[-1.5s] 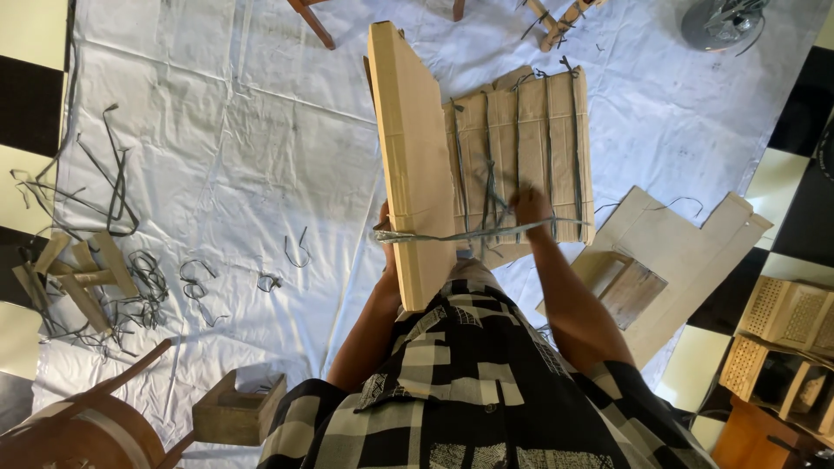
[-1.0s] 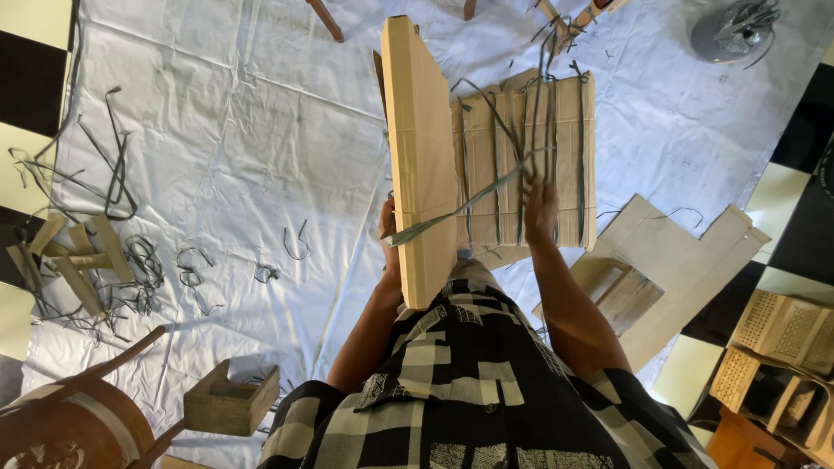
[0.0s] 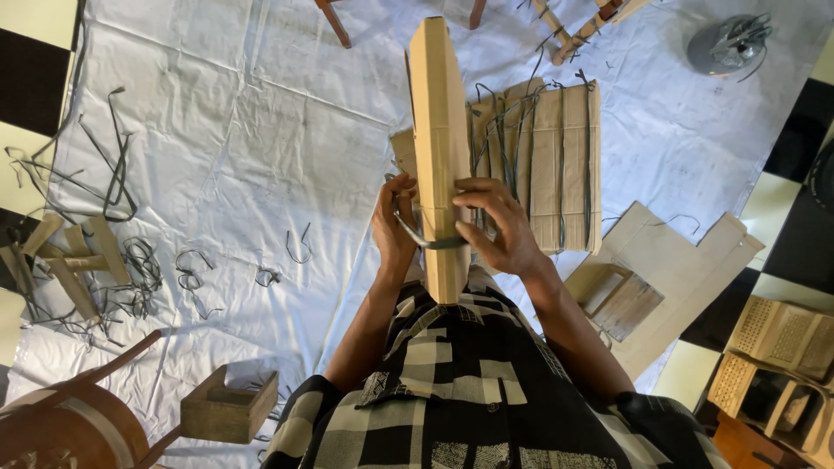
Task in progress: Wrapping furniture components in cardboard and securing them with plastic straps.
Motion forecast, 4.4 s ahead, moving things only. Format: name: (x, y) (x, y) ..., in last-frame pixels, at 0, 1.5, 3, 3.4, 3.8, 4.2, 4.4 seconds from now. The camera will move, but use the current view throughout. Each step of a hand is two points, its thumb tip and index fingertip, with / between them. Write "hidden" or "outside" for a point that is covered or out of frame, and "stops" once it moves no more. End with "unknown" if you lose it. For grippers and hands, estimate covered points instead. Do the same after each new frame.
grey plastic strap: (438, 244) (417, 119) (466, 264) (442, 305) (442, 312) (442, 311) (441, 305)
left hand: (404, 194)/(406, 176) (404, 70)/(417, 89) (425, 278)/(430, 269) (439, 304)/(440, 309) (446, 317)/(447, 324) (444, 327)/(446, 327) (445, 331)/(448, 326)
right hand: (462, 222)/(454, 201) (453, 79)/(453, 79) (468, 295)/(461, 287) (447, 325)/(440, 324) (438, 343)/(436, 346) (453, 327)/(452, 320) (442, 311)/(449, 308)

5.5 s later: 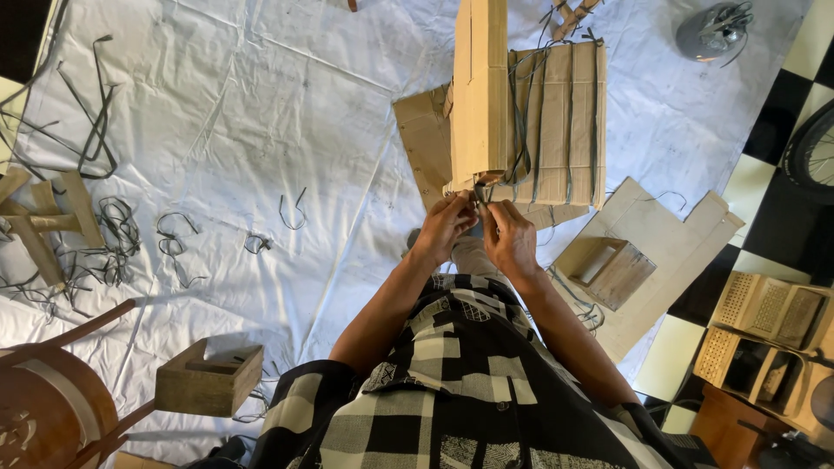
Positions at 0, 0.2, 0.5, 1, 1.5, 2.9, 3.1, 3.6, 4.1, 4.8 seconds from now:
grey plastic strap: (478, 194) (476, 192) (475, 193) (473, 195) (478, 182) (492, 184) stops
left hand: (463, 190)/(475, 202) (463, 187)/(472, 205) (470, 217)/(478, 200) (468, 211)/(469, 205) (443, 178)/(443, 177) (443, 155)/(448, 169) (445, 186)/(454, 195) (500, 205)/(505, 211) (507, 213)/(502, 214) (485, 201)/(489, 204)
right hand: (483, 206)/(482, 214) (479, 204)/(480, 214) (478, 209)/(478, 214) (485, 205)/(486, 207) (509, 189)/(511, 187) (508, 193)/(525, 214) (514, 187)/(512, 194) (498, 196)/(496, 199) (499, 197)/(499, 198) (496, 204)/(491, 199)

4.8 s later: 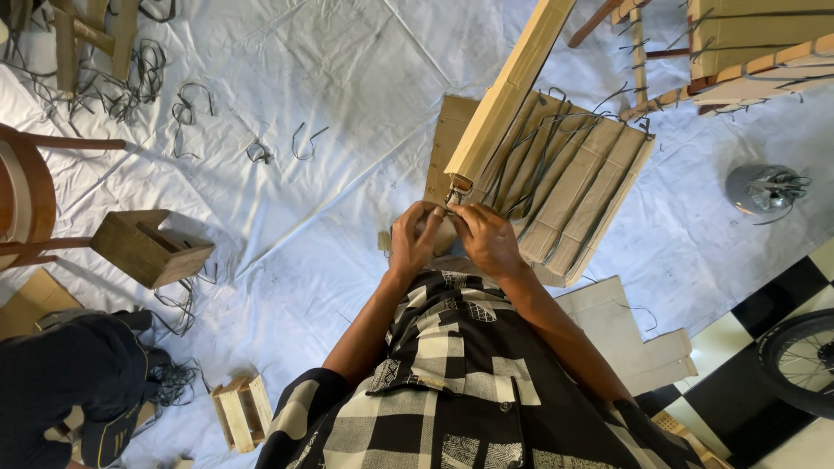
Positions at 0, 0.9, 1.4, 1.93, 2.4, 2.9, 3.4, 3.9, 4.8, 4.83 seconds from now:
left hand: (440, 210)/(444, 215) (452, 193)/(455, 202) (451, 206)/(457, 205) (455, 219)/(456, 203) (451, 213)/(456, 210) (453, 212)/(455, 209) (450, 212)/(451, 210) (455, 211)/(453, 204) (440, 209)/(443, 209) (439, 209)/(441, 209)
right hand: (449, 218)/(447, 210) (458, 207)/(459, 209) (465, 208)/(464, 203) (460, 215)/(457, 209) (462, 218)/(462, 214) (464, 215)/(461, 208) (458, 214)/(452, 207) (457, 208)/(451, 201) (457, 220)/(453, 214) (456, 220)/(452, 215)

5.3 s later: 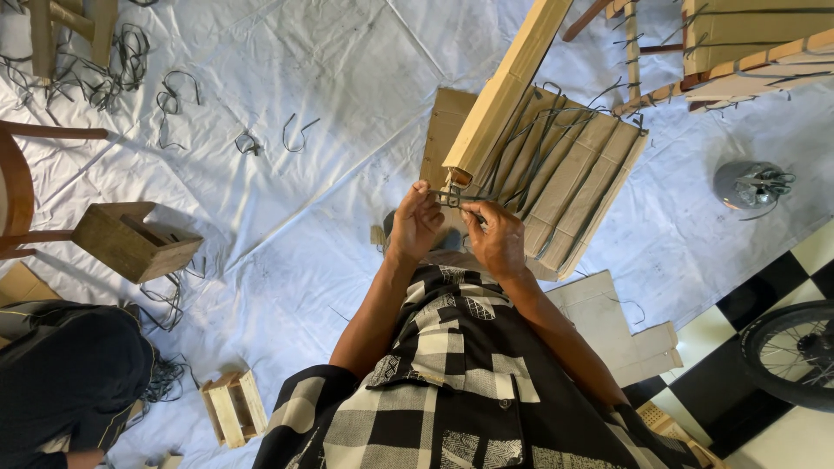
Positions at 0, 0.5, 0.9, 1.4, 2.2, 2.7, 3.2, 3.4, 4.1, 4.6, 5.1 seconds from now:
grey plastic strap: (451, 198) (451, 190) (455, 191) (454, 188) (452, 184) (452, 182) (461, 190) (456, 206) (430, 152) stops
grey plastic strap: hidden hidden hidden hidden hidden hidden hidden hidden (505, 164) (495, 178) (520, 148)
left hand: (422, 189)/(421, 184) (433, 139)/(425, 137) (449, 126)/(438, 118) (429, 126)/(430, 112) (452, 203)/(449, 197) (454, 198)/(446, 194) (460, 224)/(453, 226) (444, 246)/(435, 246) (414, 285)/(411, 284) (414, 287)/(411, 288) (420, 249)/(416, 250)
right hand: (461, 211)/(461, 207) (468, 217)/(470, 218) (472, 233)/(469, 232) (469, 234)/(467, 235) (471, 229)/(471, 234) (463, 232)/(466, 241) (474, 239)/(473, 239) (484, 247)/(485, 247) (500, 226)/(502, 218) (486, 217)/(484, 209) (518, 176)/(526, 168)

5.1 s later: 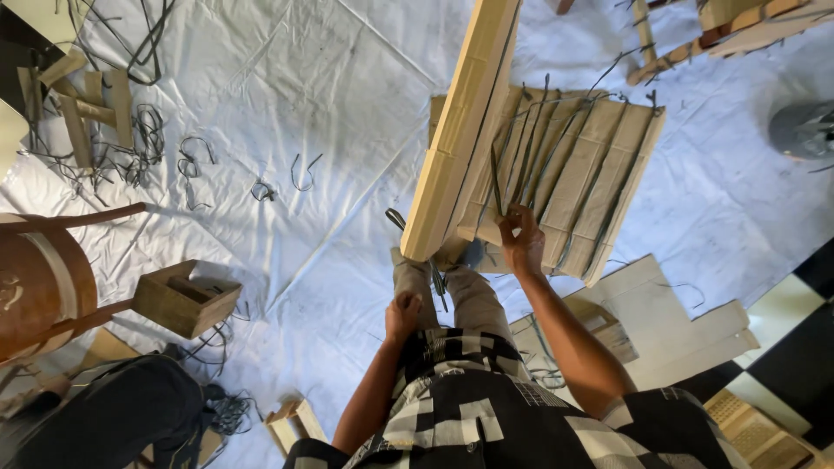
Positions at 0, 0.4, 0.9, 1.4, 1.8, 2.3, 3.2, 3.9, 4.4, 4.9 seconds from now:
grey plastic strap: (498, 189) (511, 182) outside outside (522, 59) (497, 127) (469, 210) (432, 263) stops
left hand: (421, 297)/(418, 297) (402, 248)/(406, 250) (431, 35)/(430, 27) outside (443, 59)/(445, 68) (440, 151)/(450, 150) (417, 232)/(421, 238) (412, 254)/(419, 256) (424, 267)/(422, 270) (432, 260)/(424, 270)
right hand: (500, 219)/(507, 209) (529, 194)/(528, 187) (552, 14)/(555, 1) outside (534, 69)/(532, 83) (484, 192)/(476, 189) (448, 267)/(447, 272) (420, 277)/(418, 277) (429, 261)/(429, 268) (436, 282)/(437, 272)

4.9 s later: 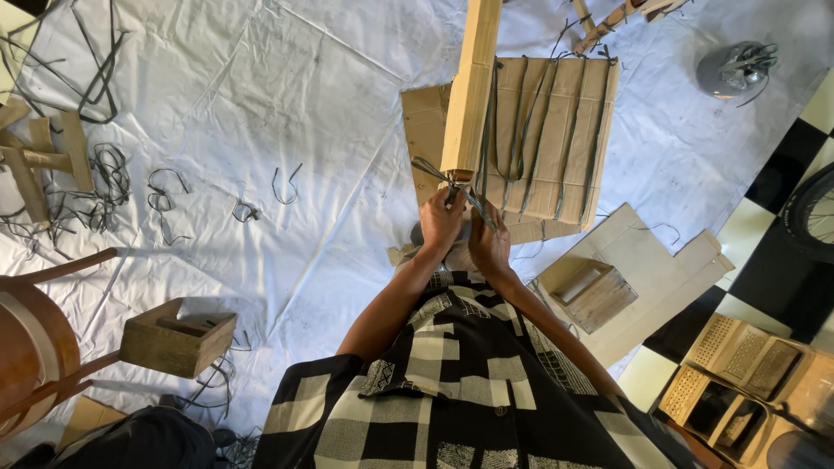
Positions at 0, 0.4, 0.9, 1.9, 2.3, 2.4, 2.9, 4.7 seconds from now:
left hand: (466, 192)/(458, 205) (464, 197)/(460, 204) (461, 206)/(459, 210) (455, 217)/(455, 217) (447, 232)/(444, 227) (444, 233)/(443, 229) (442, 228)/(444, 228) (454, 204)/(457, 203)
right hand: (473, 211)/(472, 202) (458, 230)/(457, 228) (457, 240)/(454, 216) (442, 206)/(449, 206) (448, 208)/(448, 211) (450, 208)/(450, 212) (457, 220)/(451, 210) (449, 213)/(455, 215)

